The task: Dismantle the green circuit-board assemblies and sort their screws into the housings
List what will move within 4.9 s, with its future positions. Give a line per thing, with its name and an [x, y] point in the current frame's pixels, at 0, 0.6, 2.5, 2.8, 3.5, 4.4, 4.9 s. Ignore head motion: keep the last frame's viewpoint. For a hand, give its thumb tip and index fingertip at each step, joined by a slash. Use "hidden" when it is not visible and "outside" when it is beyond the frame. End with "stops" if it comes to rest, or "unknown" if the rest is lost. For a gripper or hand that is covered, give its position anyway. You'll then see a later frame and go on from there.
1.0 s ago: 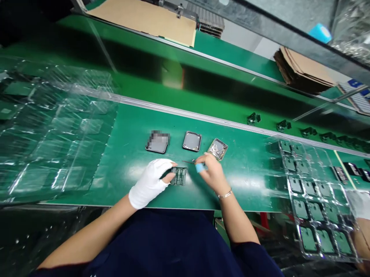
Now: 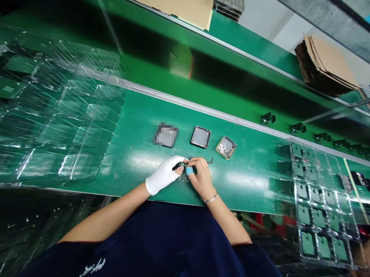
green circuit-board assembly: [184, 172] [255, 113] stops
green circuit-board assembly: hidden hidden outside outside [185, 185] [184, 162] [184, 162]
left hand: [185, 166]/[188, 162] [178, 160]/[177, 152] [1, 151]/outside outside [180, 176]/[181, 185] [165, 134]/[164, 137] [184, 182]/[178, 185]
right hand: [190, 168]/[187, 168] [196, 168]/[195, 161] unknown

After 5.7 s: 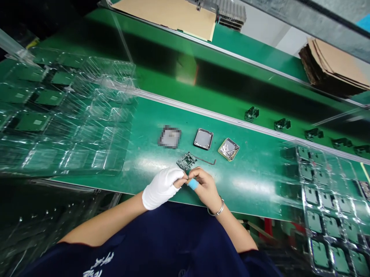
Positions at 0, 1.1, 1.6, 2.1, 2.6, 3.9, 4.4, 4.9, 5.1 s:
green circuit-board assembly: [187, 162] [191, 170] [190, 175] [191, 176] [189, 176] [186, 170] [186, 171] [189, 170] [189, 170]
left hand: [188, 177]/[184, 184] [192, 173]/[194, 160] [190, 178]/[194, 168] [191, 179]/[195, 169] [190, 178]/[193, 168] [184, 173]/[183, 158] [184, 170]/[183, 157] [178, 163]/[180, 161] [187, 170]/[182, 178]
right hand: [186, 180]/[188, 180] [200, 174]/[199, 176] [199, 175]/[195, 175] [199, 175]/[195, 175] [198, 173]/[195, 173] [203, 135]/[199, 132] [203, 135]/[200, 133] [198, 143]/[196, 145] [187, 171]/[183, 172]

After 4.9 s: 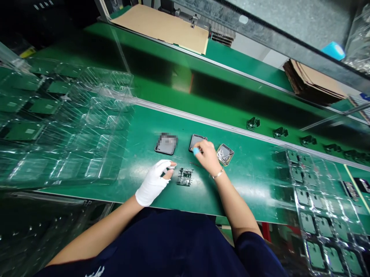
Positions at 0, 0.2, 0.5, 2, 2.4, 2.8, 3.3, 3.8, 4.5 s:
black L-shaped hex key: [201, 167] [201, 167] [201, 167] [201, 167] [201, 167] [201, 166] [193, 171] stops
left hand: [175, 169]/[177, 167] [184, 176]/[179, 185] [186, 180]/[181, 185] [187, 185]/[188, 170] [182, 175]/[181, 178] [183, 182]/[182, 163] [180, 181]/[179, 167] stops
right hand: [194, 149]/[192, 151] [184, 177]/[180, 178] [188, 182]/[184, 182] [193, 176]/[188, 173] [190, 181]/[182, 178] [199, 169]/[194, 167] [197, 173]/[192, 173] [196, 177]/[190, 175] [197, 177]/[191, 175]

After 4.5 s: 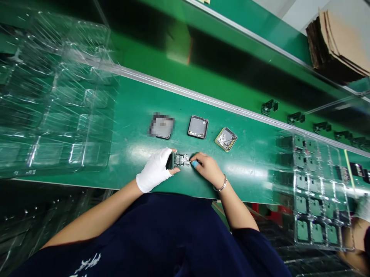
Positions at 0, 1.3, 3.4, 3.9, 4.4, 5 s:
green circuit-board assembly: [178, 160] [187, 163] [187, 163] [188, 165] [189, 168] [186, 167]
black L-shaped hex key: [191, 158] [209, 159] stops
right hand: [197, 162]/[190, 161] [234, 141]/[230, 139] [227, 139]/[226, 137] [187, 160]/[191, 163] [196, 158]/[196, 157] [192, 164]/[189, 163]

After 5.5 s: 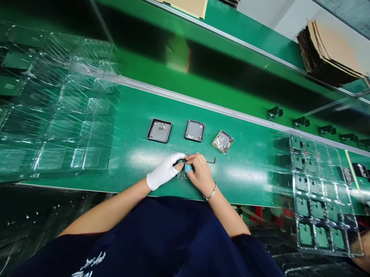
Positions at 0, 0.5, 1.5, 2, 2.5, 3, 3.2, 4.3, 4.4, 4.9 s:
green circuit-board assembly: [183, 169] [185, 170] [244, 103] stops
green circuit-board assembly: hidden hidden hidden hidden [63, 130] [178, 166] stops
left hand: [184, 163]/[188, 158] [182, 159]/[185, 152] [170, 162]/[178, 161] unknown
right hand: [189, 167]/[186, 166] [194, 161]/[192, 157] [242, 92]/[244, 93] [233, 126]/[235, 118] [203, 147]/[201, 138] [176, 174]/[172, 155] [175, 177]/[171, 157] [182, 190]/[174, 190] [183, 186]/[181, 187] [193, 172]/[191, 175]

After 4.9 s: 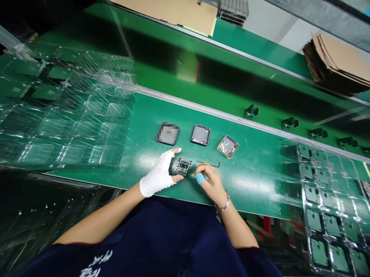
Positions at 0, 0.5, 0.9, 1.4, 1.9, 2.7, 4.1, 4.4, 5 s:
left hand: [184, 177]/[181, 156] [186, 176]/[188, 162] [185, 177]/[189, 164] [185, 167]/[188, 165] [185, 172]/[186, 161] [179, 164]/[181, 155] [182, 176]/[184, 159] [187, 178]/[186, 157] [185, 177]/[189, 162]
right hand: [197, 174]/[195, 176] [193, 171]/[190, 172] [193, 170]/[190, 171] [190, 172]/[187, 171] [191, 169]/[186, 165] [202, 145]/[196, 145] [201, 147]/[199, 150] [192, 167]/[190, 169] [195, 169]/[190, 168]

